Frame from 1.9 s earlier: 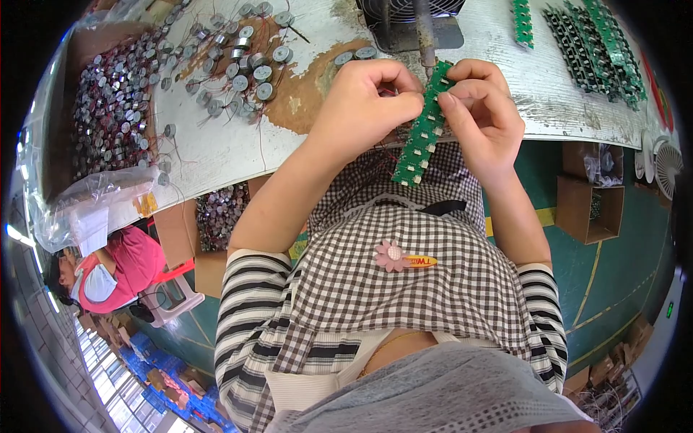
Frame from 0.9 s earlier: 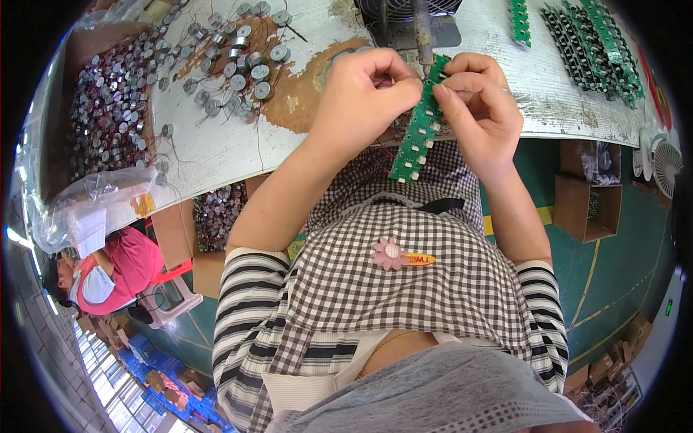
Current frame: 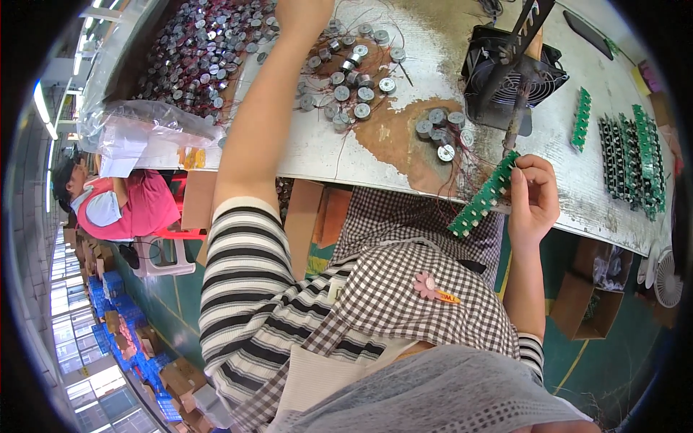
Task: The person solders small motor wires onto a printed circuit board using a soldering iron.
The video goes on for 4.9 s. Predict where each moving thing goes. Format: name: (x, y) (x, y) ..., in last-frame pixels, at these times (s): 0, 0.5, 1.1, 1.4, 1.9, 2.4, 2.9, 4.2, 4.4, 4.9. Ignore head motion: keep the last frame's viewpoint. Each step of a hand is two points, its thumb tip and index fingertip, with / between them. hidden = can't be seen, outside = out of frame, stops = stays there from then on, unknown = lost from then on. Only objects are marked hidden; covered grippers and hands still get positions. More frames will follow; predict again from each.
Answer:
green circuit board strip with wired motors: (486, 195) (483, 199) (473, 198) (473, 197) (478, 194) (474, 200) (474, 200) (440, 169) (436, 168) (443, 146)
thin solder wire: hidden (516, 181) (500, 177) (499, 174) (502, 163) (505, 176) (502, 171) hidden hidden hidden
left hand: outside (349, 3)/outside (475, 167)/(471, 165) (485, 166)/(480, 162) (495, 159)/(491, 156) (496, 166)/(492, 162) (496, 161)/(490, 159) (418, 135)/(435, 141) (424, 134)/(439, 147) (433, 123)/(446, 126)
right hand: (515, 172)/(518, 175) (520, 182)/(524, 185) (501, 184)/(507, 183) (502, 181)/(506, 180) (505, 172)/(510, 173) (509, 184)/(515, 183) (502, 179)/(509, 180) (444, 174)/(450, 170) (431, 181)/(433, 180) (444, 164)/(447, 158)

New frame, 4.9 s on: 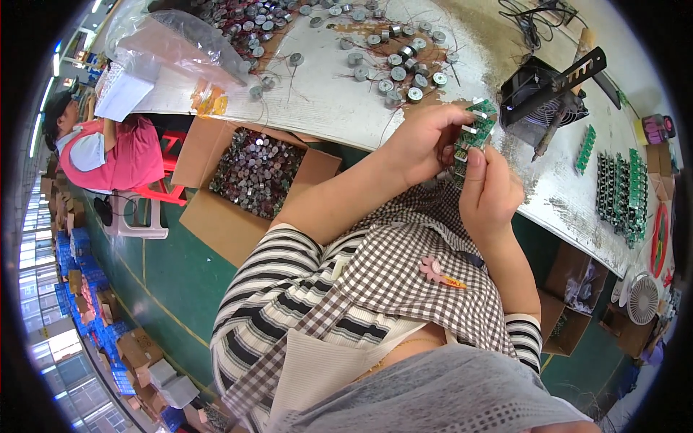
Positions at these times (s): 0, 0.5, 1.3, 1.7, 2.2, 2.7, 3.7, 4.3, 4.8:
green circuit board strip with wired motors: (473, 134) (473, 125) (466, 114) (283, 125) hidden hidden hidden hidden hidden
green circuit board strip: (586, 149) (586, 149) (586, 149) (586, 149) (586, 149) (586, 149) (507, 175) (540, 170) (538, 166)
left hand: (465, 113)/(476, 119) (462, 113)/(474, 123) (461, 130)/(468, 145) (300, 128)/(317, 135) (226, 132)/(227, 131) (440, 171)/(449, 157) (492, 198)/(486, 170) (404, 70)/(410, 45) (370, 7)/outside
right hand: (476, 147)/(477, 145) (485, 134)/(486, 134) (485, 150)/(485, 150) (481, 171)/(474, 151) (486, 181)/(484, 167) (570, 166)/(579, 157) (496, 209)/(502, 201) (538, 193)/(534, 190) (536, 178)/(534, 174)

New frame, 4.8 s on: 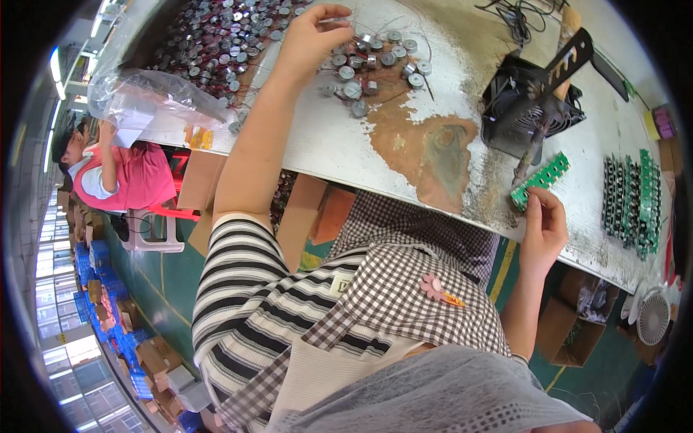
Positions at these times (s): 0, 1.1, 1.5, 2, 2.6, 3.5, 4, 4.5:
green circuit board strip: (539, 181) (546, 201) (545, 190) (540, 183) (543, 170) (539, 170) (543, 165) (538, 171)
small silver motor with wires: hidden hidden hidden hidden (414, 208) (438, 219) hidden hidden
thin solder wire: hidden hidden hidden hidden (520, 192) (511, 204) (514, 194) (508, 201)
left hand: (349, 30)/(347, 14) (350, 15)/(353, 12) outside outside (451, 168)/(451, 169) (496, 182)/(490, 181) (503, 179)/(498, 179) (497, 184)/(491, 185)
right hand: (534, 198)/(533, 192) (537, 213)/(536, 216) (535, 206)/(535, 209) (531, 200)/(532, 201) (522, 202)/(524, 203) (517, 210)/(521, 215) (518, 201)/(526, 205) (511, 208)/(519, 213)

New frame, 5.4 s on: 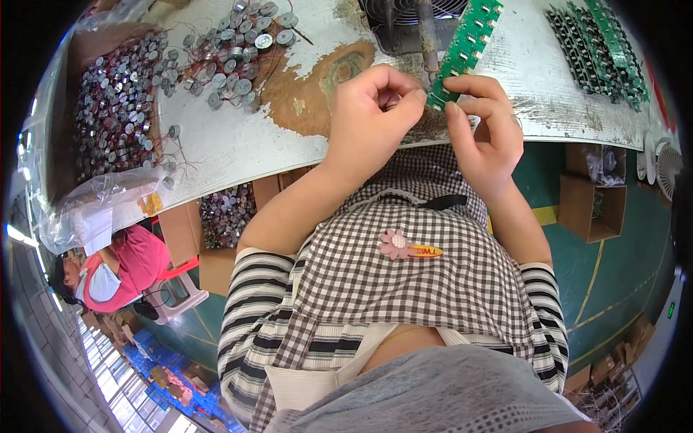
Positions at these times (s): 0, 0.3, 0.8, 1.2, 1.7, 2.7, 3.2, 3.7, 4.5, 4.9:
green circuit board strip: (465, 53) (469, 74) (465, 81) (465, 83) (464, 84) (458, 71) (458, 70) (463, 65) (460, 69) (460, 72)
left hand: (421, 94)/(415, 95) (432, 116)/(427, 109) (207, 102)/(194, 98) (189, 109)/(182, 101) (204, 84)/(200, 83) (378, 111)/(380, 108) (410, 101)/(406, 105) (418, 95)/(413, 94) (420, 95)/(415, 94) (419, 103)/(413, 102)
right hand: (448, 103)/(460, 104) (479, 106)/(480, 106) (472, 98)/(472, 102) (474, 100)/(474, 104) (470, 101)/(470, 105) (444, 104)/(455, 105) (449, 108)/(459, 108) (450, 99)/(458, 100) (450, 101)/(458, 101) (449, 107)/(457, 107)

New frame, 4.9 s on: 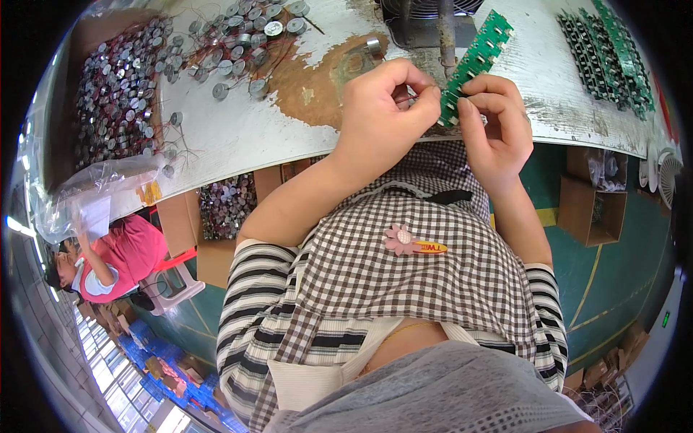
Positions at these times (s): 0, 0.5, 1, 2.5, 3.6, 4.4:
green circuit board strip: (474, 67) (476, 63) (472, 86) (460, 77) stops
left hand: (432, 95)/(426, 94) (439, 88)/(434, 86) (429, 95)/(423, 83) (402, 89)/(401, 88) (435, 92)/(429, 91) (436, 95)/(429, 93)
right hand: (462, 101)/(470, 102) (463, 94)/(472, 92) (490, 95)/(489, 96) (456, 98)/(463, 97) (463, 101)/(470, 100) (460, 99)/(469, 97)

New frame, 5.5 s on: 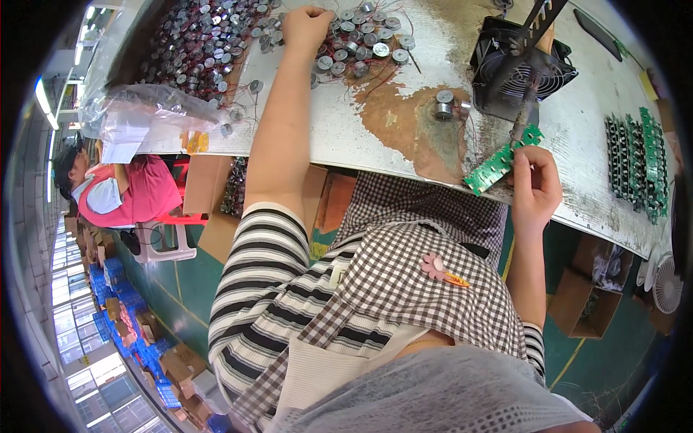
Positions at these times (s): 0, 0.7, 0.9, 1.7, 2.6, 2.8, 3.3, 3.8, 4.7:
thin solder wire: hidden (508, 166) (506, 167) hidden hidden hidden hidden (525, 168) hidden
left hand: (327, 16)/(325, 19) (480, 158)/(476, 158) (489, 161)/(484, 153) (498, 158)/(495, 155) (499, 152)/(491, 150) (496, 163)/(489, 159) outside (410, 5)/(406, 2) (497, 152)/(492, 150)
right hand: (520, 155)/(520, 157) (509, 172)/(518, 172) (509, 173)/(516, 174) (512, 163)/(520, 163) (512, 162)/(520, 160) (511, 170)/(521, 170) (530, 164)/(530, 166) (528, 171)/(533, 173) (514, 162)/(520, 163)

